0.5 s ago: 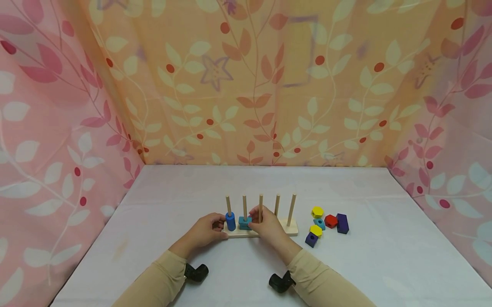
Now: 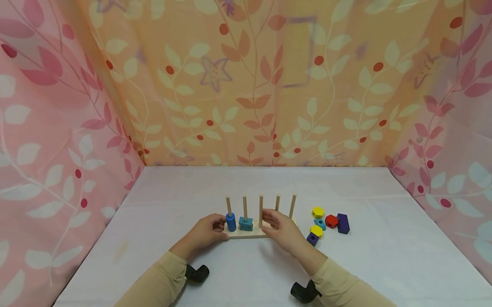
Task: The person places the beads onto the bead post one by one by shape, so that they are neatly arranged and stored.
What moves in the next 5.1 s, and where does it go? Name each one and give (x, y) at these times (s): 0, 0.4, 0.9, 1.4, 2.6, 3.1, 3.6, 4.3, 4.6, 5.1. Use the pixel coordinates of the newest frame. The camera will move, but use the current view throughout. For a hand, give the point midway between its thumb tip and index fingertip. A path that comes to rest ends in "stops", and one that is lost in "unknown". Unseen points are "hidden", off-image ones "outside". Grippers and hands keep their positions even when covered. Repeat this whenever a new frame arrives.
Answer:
teal triangular bead: (320, 223) (320, 223) (320, 223) (320, 225) (329, 241) (328, 243) (325, 216) (288, 184) (268, 186) (250, 189)
right hand: (260, 220) (284, 221) (316, 219) (320, 225) (326, 243) (332, 247) (326, 220) (290, 188) (270, 189) (251, 192)

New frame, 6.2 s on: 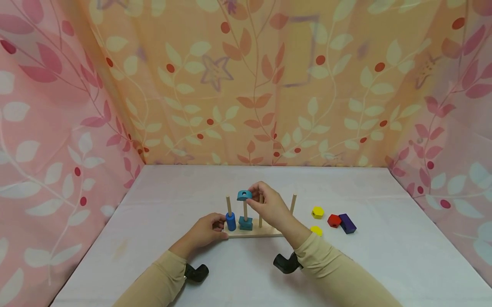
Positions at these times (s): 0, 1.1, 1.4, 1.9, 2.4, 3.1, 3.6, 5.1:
teal triangular bead: (244, 195) (245, 214) (245, 218) stops
yellow pentagonal bead: (317, 230) (317, 230) (317, 230) (317, 230) (317, 230) (317, 230) (316, 231) (313, 212)
right hand: (245, 197) (247, 215) (248, 219) (249, 214) (262, 215) (308, 220) (316, 232) (311, 216)

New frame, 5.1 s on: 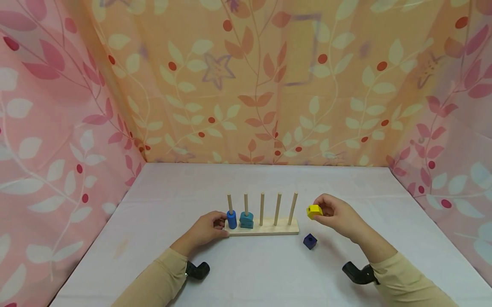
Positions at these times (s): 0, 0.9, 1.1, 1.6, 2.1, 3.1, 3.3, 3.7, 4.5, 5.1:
yellow pentagonal bead: (314, 211) (267, 190) (264, 187) (263, 188) (262, 197) (261, 220) stops
right hand: (312, 214) (264, 193) (261, 189) (260, 190) (264, 192) (264, 220) (265, 220) (269, 211) (308, 206) (318, 206)

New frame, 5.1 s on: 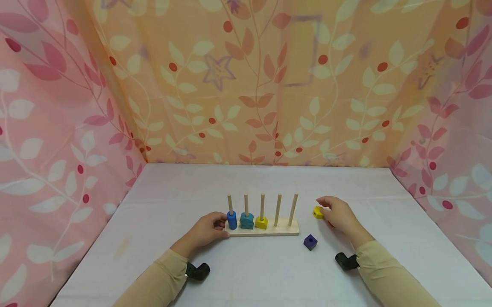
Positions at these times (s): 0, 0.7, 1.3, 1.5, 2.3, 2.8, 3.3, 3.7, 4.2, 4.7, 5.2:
yellow pentagonal bead: (317, 212) (318, 216) (317, 217) (317, 212) (298, 180) (269, 186) (264, 189) (263, 194) (262, 206) (261, 215) (262, 216)
right hand: (319, 207) (318, 218) (313, 220) (311, 214) (297, 183) (268, 188) (263, 190) (264, 189) (264, 206) (264, 216) (265, 214)

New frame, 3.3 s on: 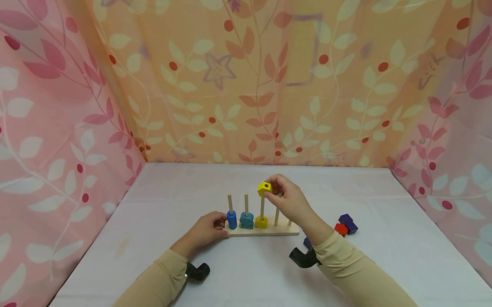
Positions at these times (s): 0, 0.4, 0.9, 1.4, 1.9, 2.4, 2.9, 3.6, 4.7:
yellow pentagonal bead: (264, 188) (263, 194) (262, 206) (262, 215) stops
purple cube bead: (307, 242) (307, 242) (307, 242) (307, 242) (307, 242) (307, 242) (307, 242) (309, 242) (310, 184)
right hand: (263, 189) (264, 189) (264, 206) (264, 216) (265, 214) (277, 216) (303, 227) (310, 243) (309, 185)

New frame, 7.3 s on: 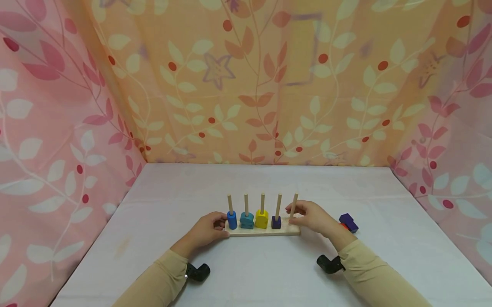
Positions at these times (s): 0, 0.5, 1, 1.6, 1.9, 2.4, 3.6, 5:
red hexagonal bead: (344, 226) (344, 226) (340, 229) (336, 240) (335, 241) (330, 240) (270, 183) (264, 205)
right hand: (287, 217) (323, 216) (344, 227) (339, 240) (338, 243) (331, 240) (268, 184) (266, 201)

